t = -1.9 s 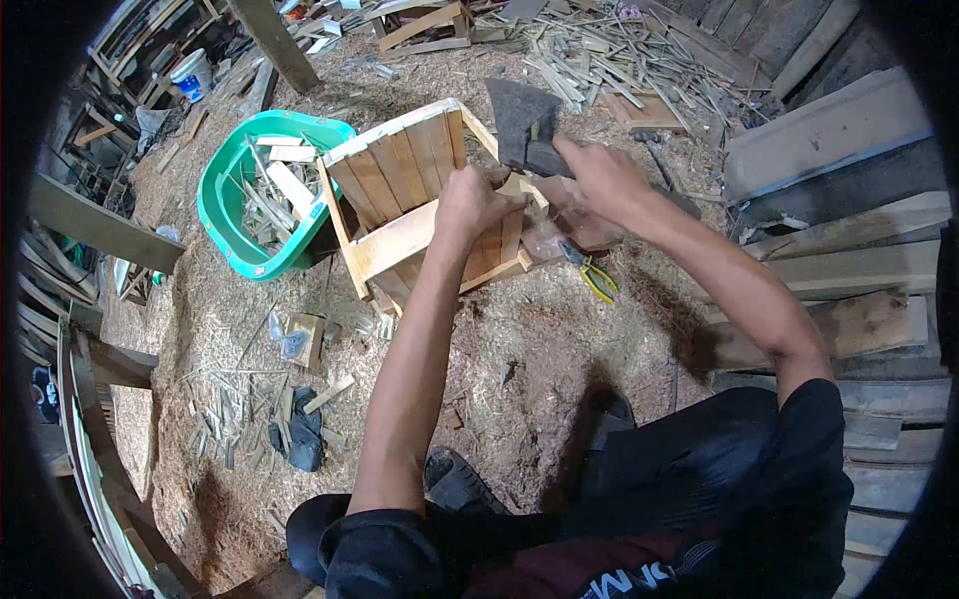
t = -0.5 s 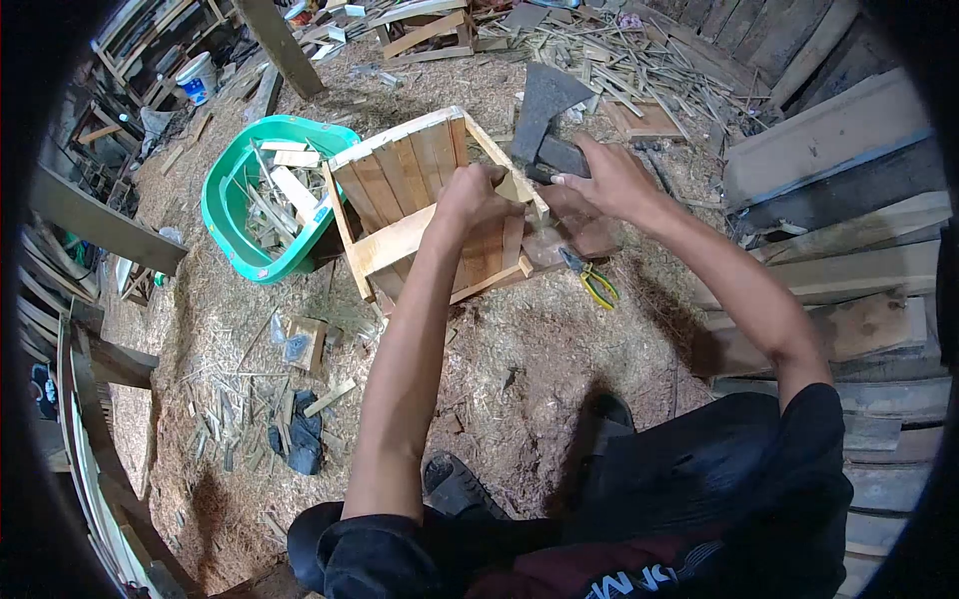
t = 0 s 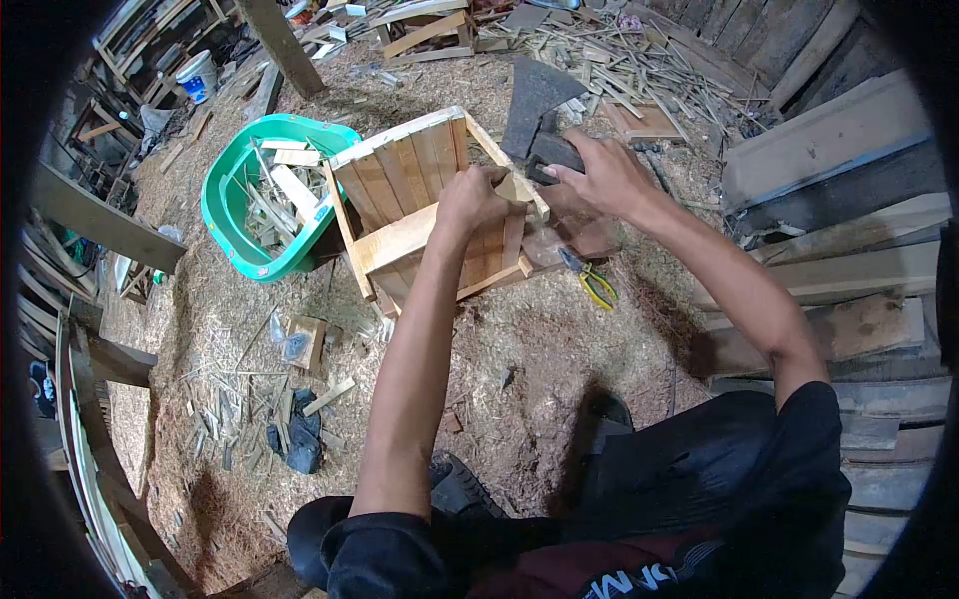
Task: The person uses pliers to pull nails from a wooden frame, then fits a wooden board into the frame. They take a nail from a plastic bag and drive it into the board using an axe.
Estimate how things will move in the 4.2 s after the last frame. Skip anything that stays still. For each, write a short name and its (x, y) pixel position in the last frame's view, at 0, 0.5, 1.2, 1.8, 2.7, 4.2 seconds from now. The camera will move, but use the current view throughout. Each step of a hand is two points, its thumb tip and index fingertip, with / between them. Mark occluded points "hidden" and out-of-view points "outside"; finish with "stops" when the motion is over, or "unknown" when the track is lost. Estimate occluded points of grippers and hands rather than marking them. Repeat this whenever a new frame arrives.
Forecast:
axe with dark handle: (544, 145) (541, 160) (548, 119) (541, 154) (541, 148) (537, 161)
right hand: (556, 172)/(564, 143) (555, 180)/(562, 154) (553, 152)/(564, 124) (558, 177)/(565, 152) (549, 172)/(558, 144) (554, 188)/(556, 149)

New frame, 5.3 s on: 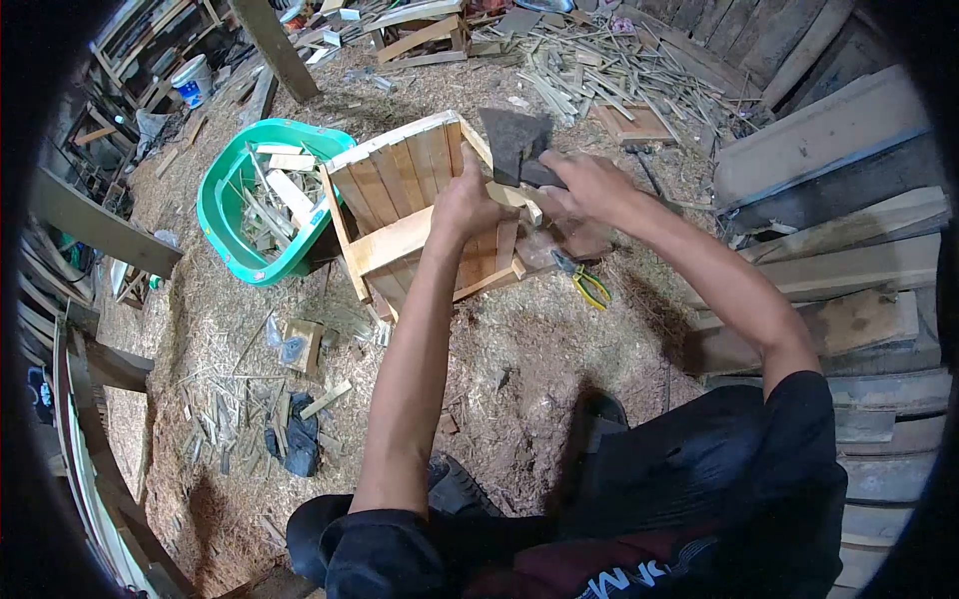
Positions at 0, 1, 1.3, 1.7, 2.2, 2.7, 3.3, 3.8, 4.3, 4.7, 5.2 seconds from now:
axe with dark handle: (530, 168) (568, 179) (566, 257) (558, 273) (563, 298) (556, 313) stops
slatted wooden frame: (423, 216) (421, 219) (425, 218) (427, 218) (419, 219) (434, 233) (441, 273) (441, 276) (437, 230) (434, 226) (428, 226)
left hand: (520, 214)/(458, 143) (523, 216)/(495, 181) (519, 215)/(493, 178) (519, 214)/(492, 183) (500, 217)/(470, 183) (517, 269)/(492, 228) (533, 332)/(508, 287) (486, 316)/(483, 296) (343, 262)/(336, 244) (361, 249)/(344, 234) (361, 249)/(342, 234)
right hand: (546, 187)/(548, 160) (558, 200)/(574, 179) (558, 256)/(566, 255) (542, 283)/(556, 271) (551, 319)/(571, 302) (548, 177)/(540, 197) (556, 251)/(536, 275) (556, 254)/(536, 278) (528, 191)/(519, 225) (510, 170)/(515, 197) (497, 189)/(516, 179)

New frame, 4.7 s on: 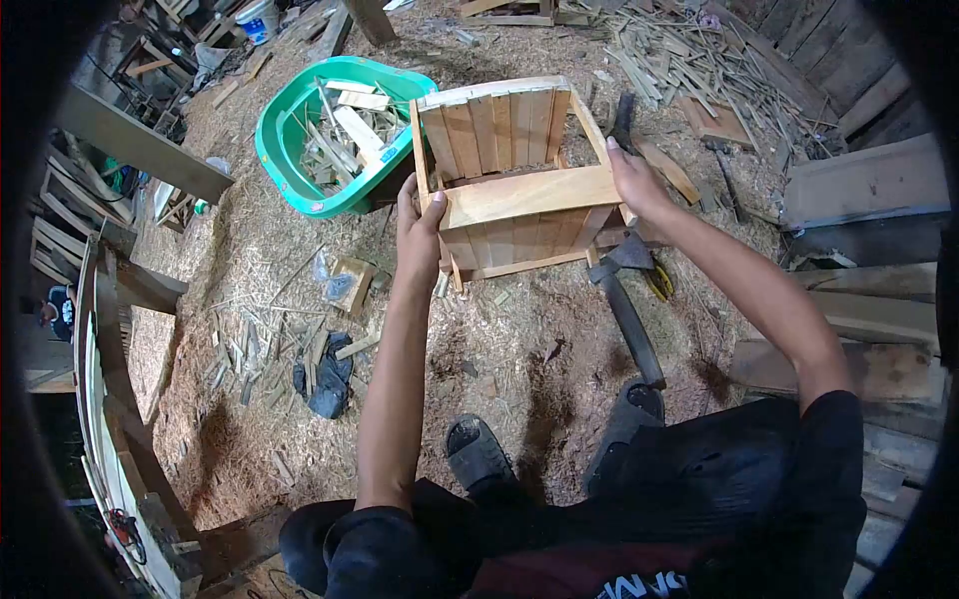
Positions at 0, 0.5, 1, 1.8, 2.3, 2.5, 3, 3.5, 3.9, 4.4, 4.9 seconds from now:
axe with dark handle: (617, 295) (617, 295) (617, 295) (617, 295) (617, 295) (617, 295) (617, 295) (617, 295) (619, 289) (662, 253) (538, 125)
small metal nail: hidden hidden hidden hidden hidden hidden (295, 206) (585, 189) (601, 267) (633, 213) (420, 131)
left hand: (441, 191)/(421, 173) (440, 190)/(419, 173) (352, 231)/(350, 224) (341, 301)/(335, 294) (332, 301)/(327, 295) (322, 298)/(317, 295) (281, 211)/(282, 199) (599, 195)/(603, 197) (607, 268)/(604, 270) (643, 219)/(639, 211) (418, 136)/(419, 124)
right hand: (605, 139)/(603, 168) (591, 155)/(608, 150) (439, 281)/(431, 263) (343, 283)/(341, 280) (339, 282)/(339, 276) (334, 273)/(333, 269) (298, 201)/(300, 201) (694, 154)/(675, 166) (613, 292)/(634, 292) (655, 256)/(663, 257) (491, 150)/(504, 143)

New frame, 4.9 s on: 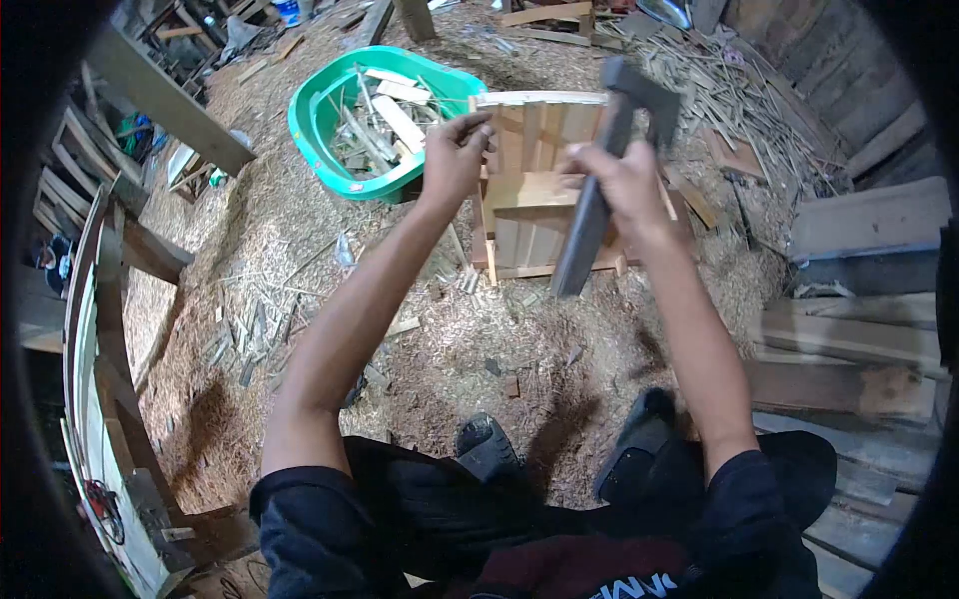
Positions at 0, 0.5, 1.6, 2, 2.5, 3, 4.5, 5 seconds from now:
axe with dark handle: (614, 135) (542, 149) (541, 152) (537, 150) (538, 135) (526, 163) (527, 158) (529, 150)
small metal nail: (491, 123) (482, 155) (502, 175) stops
left hand: (491, 127)/(490, 116) (476, 157)/(480, 152) (489, 179)/(489, 173) (494, 184)/(490, 176) stops
right hand: (573, 149)/(581, 146) (507, 169)/(514, 168) (512, 162)/(518, 171) (507, 158)/(519, 169) (519, 160)/(536, 153) (535, 189)/(544, 154) (540, 180)/(544, 151) (536, 178)/(543, 146)

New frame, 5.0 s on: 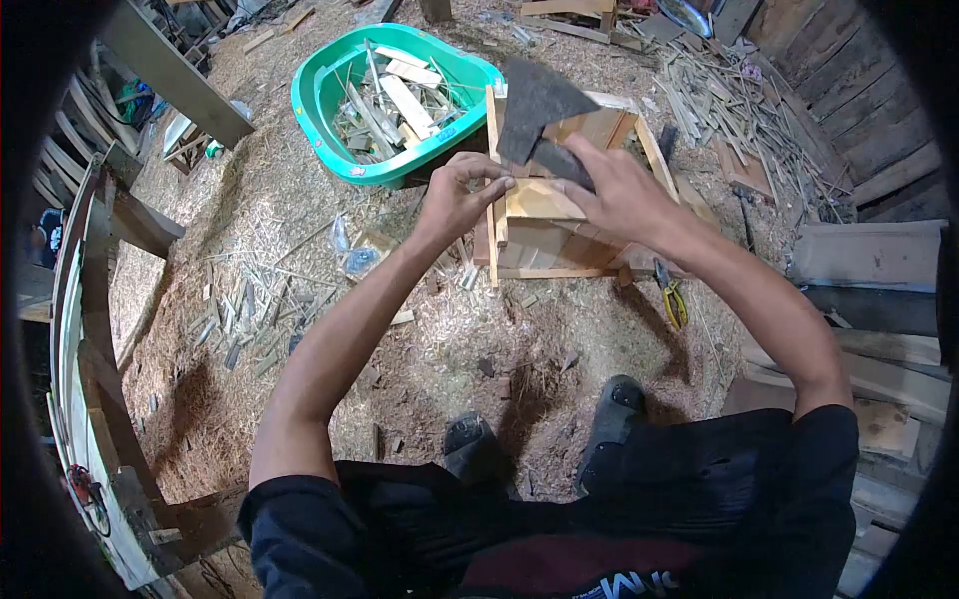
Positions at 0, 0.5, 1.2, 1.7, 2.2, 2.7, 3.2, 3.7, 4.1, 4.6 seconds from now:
axe with dark handle: (551, 153) (571, 155) (569, 162) (558, 162) (558, 156) (559, 147) (567, 157) stops
left hand: (511, 187)/(506, 177) (526, 214)/(499, 151) (521, 221)/(511, 177) (524, 223)/(490, 148) (524, 225)/(490, 136) (523, 223)/(489, 143) (499, 189)/(490, 170) (511, 186)/(507, 177) (516, 186)/(511, 176) (494, 140)/(493, 138)
right hand: (557, 185)/(568, 151) (566, 187)/(577, 163) (561, 192)/(575, 164) (563, 198)/(573, 160) (565, 187)/(572, 157) (568, 183)/(575, 153) (569, 190)/(579, 160) stops

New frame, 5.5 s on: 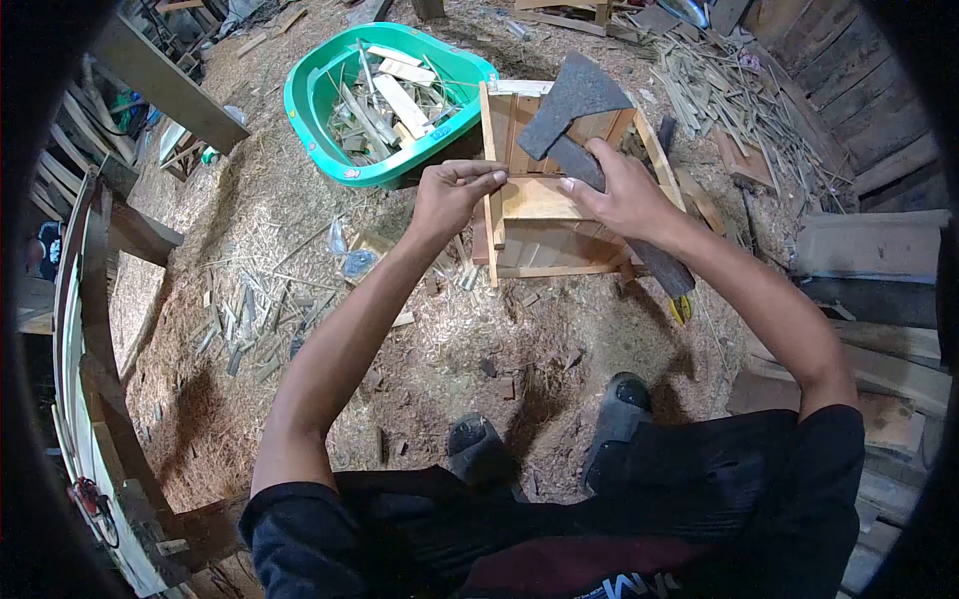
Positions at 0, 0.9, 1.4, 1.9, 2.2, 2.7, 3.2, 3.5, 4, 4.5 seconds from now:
axe with dark handle: (568, 151) (567, 151) (545, 166) (546, 145) (549, 148) (563, 158) (547, 148) (541, 148) (540, 157) (543, 143)
left hand: (501, 176)/(503, 171) (504, 186)/(490, 136) (504, 185)/(468, 130) (504, 184)/(465, 130) (505, 185)/(473, 134) (525, 223)/(504, 176) stops
right hand: (566, 183)/(582, 160) (566, 184)/(584, 162) (560, 197)/(566, 170) (558, 178)/(567, 148) (563, 183)/(574, 154) (562, 188)/(572, 161) (561, 184)/(565, 149) stops

